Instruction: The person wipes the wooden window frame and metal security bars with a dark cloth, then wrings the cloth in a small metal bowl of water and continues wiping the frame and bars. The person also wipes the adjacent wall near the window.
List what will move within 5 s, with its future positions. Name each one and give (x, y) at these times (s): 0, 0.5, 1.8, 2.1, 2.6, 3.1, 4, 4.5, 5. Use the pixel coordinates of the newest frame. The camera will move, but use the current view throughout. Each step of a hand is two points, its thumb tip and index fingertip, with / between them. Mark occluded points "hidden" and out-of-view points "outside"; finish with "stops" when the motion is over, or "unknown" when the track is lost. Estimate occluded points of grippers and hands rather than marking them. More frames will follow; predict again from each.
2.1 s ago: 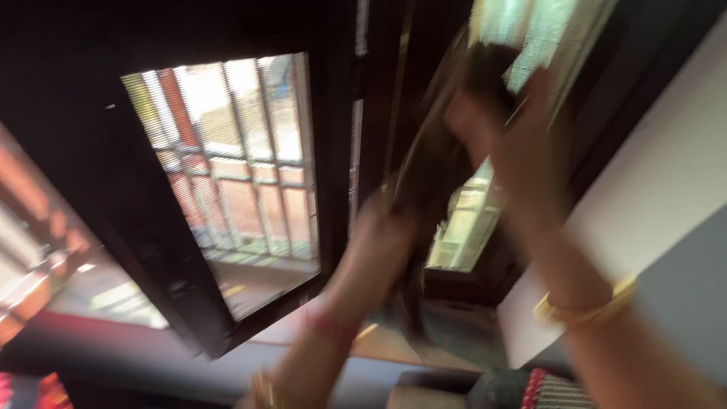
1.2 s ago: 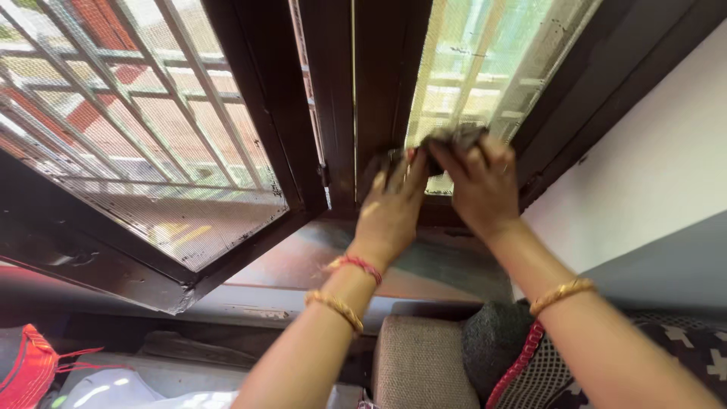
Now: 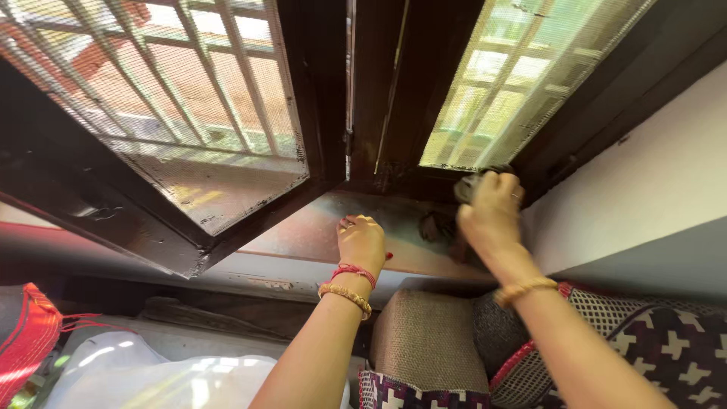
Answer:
dark brown cloth: (460, 204) (443, 196) hidden (531, 170) (503, 208) (478, 195) (487, 90) (365, 136) (392, 135)
left hand: (389, 256)/(359, 220) (382, 256)/(357, 221) (390, 257)/(360, 220) (394, 254)/(366, 223) (390, 259)/(368, 226) (391, 262)/(370, 226) (382, 258)/(360, 224) (381, 264)/(357, 232) (380, 114)/(380, 88)
right hand: (475, 207)/(484, 182) (461, 206)/(452, 172) unknown

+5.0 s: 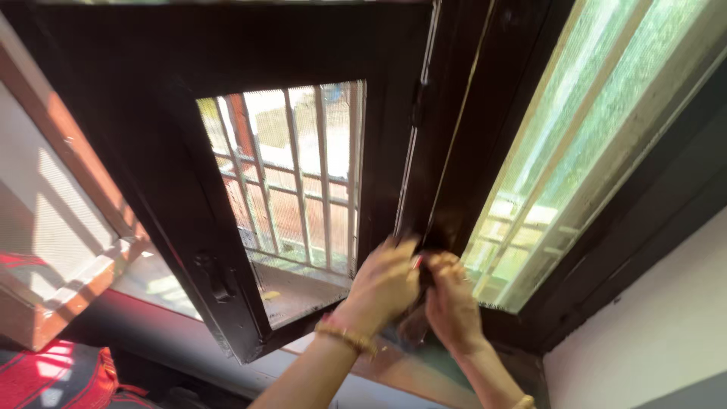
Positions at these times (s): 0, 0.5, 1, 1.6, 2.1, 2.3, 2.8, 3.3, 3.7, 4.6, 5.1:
dark brown cloth: (423, 278) outside outside hidden hidden hidden outside outside (576, 73) outside (679, 10)
left hand: (414, 262)/(416, 246) outside outside outside outside outside outside outside outside outside outside

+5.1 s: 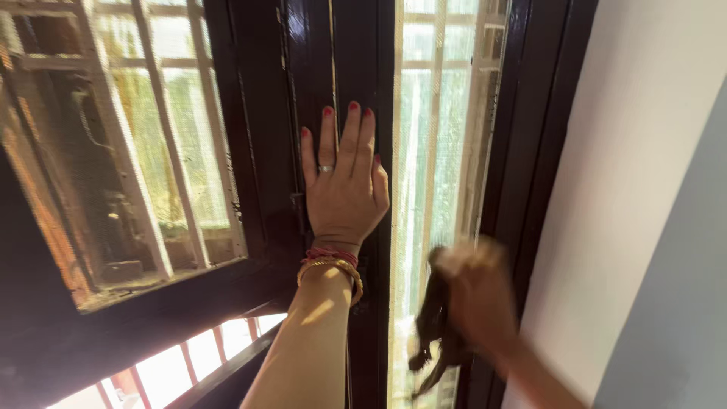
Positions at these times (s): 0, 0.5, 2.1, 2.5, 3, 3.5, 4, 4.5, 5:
dark brown cloth: (437, 307) (492, 179) (402, 170) (373, 327) (378, 196) (356, 317) (326, 353) outside outside
dark wooden mesh window shutter: (227, 392) (227, 392) (227, 392) (227, 392) (227, 392) (227, 392) (227, 392) outside outside
left hand: (370, 156)/(365, 112) (372, 162)/(368, 120) (365, 182)/(349, 140) (356, 198)/(339, 146) (355, 200)/(334, 150) (343, 212)/(333, 181) outside/(65, 371) outside outside
right hand: (454, 266)/(440, 258) (517, 41)/(533, 30) (386, 28)/(389, 1) (350, 278)/(345, 260) (388, 106)/(380, 77) (349, 270)/(348, 259) (322, 343)/(306, 336) outside outside/(202, 406)

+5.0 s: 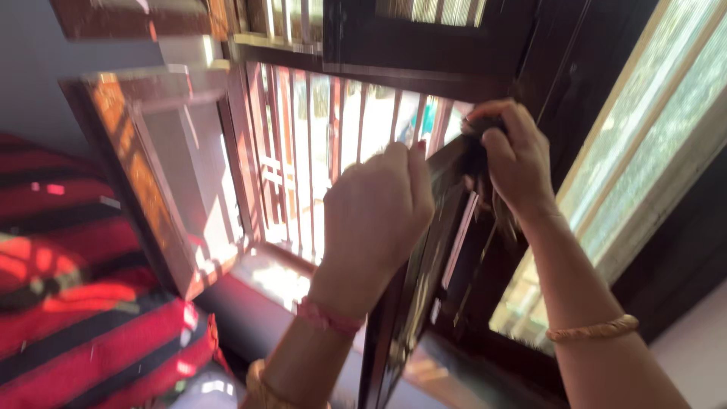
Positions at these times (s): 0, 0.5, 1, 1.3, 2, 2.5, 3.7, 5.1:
dark brown cloth: (483, 153) (564, 271) (443, 290) (335, 318) (347, 303) (341, 296) (285, 286) (284, 287)
dark wooden mesh window shutter: (420, 284) (503, 367) (515, 350) (425, 345) stops
left hand: (421, 142)/(411, 180) (517, 280)/(499, 228) (404, 334)/(452, 331) (309, 315)/(317, 305) (356, 310)/(358, 295) (339, 303)/(345, 294) (278, 269)/(281, 265) (287, 253)/(278, 249)
right hand: (493, 134)/(477, 116) (558, 185)/(542, 154) (400, 225)/(392, 202) (350, 278)/(355, 269) (359, 329)/(366, 327) (357, 333)/(363, 332) (324, 339)/(341, 333) (325, 338)/(341, 336)

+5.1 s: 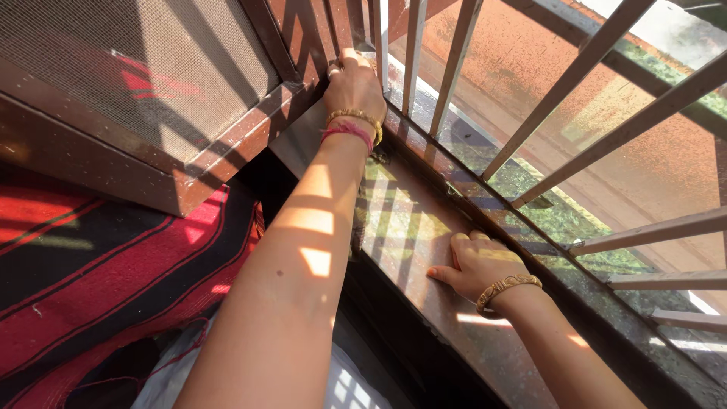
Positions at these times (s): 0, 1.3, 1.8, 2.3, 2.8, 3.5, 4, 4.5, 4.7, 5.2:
dark brown cloth: (366, 148) (373, 133) (422, 184) (370, 171) (369, 174) (380, 194) (451, 255) (513, 322) (511, 295) (678, 266)
left hand: (368, 80)/(353, 69) (382, 114)/(378, 92) (395, 161)/(400, 148) (351, 187)/(342, 176) (346, 194)/(345, 184) (354, 200)/(347, 173) (399, 254)/(393, 221) (479, 278)/(475, 266) (480, 268)/(477, 252) (708, 368)/outside
right hand: (432, 270)/(465, 263) (435, 269)/(468, 265) (408, 177)/(421, 131) (351, 74)/(341, 52) (350, 99)/(343, 80) (413, 153)/(412, 133) (501, 233)/(501, 212) (605, 326)/(623, 299) (538, 304)/(548, 278) (519, 313)/(518, 301)

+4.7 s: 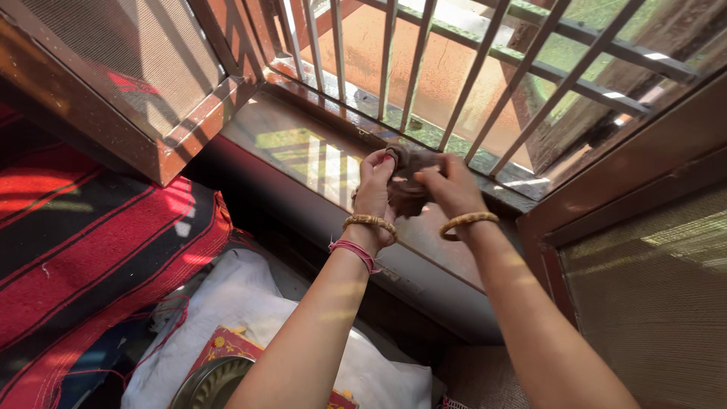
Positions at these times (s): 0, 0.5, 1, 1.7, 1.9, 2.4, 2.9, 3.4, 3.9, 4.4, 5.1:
dark brown cloth: (411, 176) (478, 131) (488, 171) (479, 167) (478, 167) (460, 142) (496, 167) (488, 170) (444, 149) (407, 133) (493, 195)
left hand: (390, 162)/(387, 158) (504, 177)/(508, 151) (522, 203)/(524, 204) (523, 198)/(545, 194) (527, 192)/(539, 193) (455, 159)/(463, 141) (517, 189)/(542, 172) (510, 203)/(534, 189) (455, 172)/(460, 159) (387, 137)/(385, 135) (390, 219)/(366, 179)
right hand: (424, 170)/(428, 163) (424, 206)/(423, 204) (425, 215)/(433, 204) (424, 224)/(432, 218) (426, 227)/(432, 221) (409, 213)/(425, 204) (417, 229)/(426, 218) (420, 214)/(430, 207) (421, 202)/(430, 203) (411, 151)/(418, 118) (502, 224)/(519, 210)

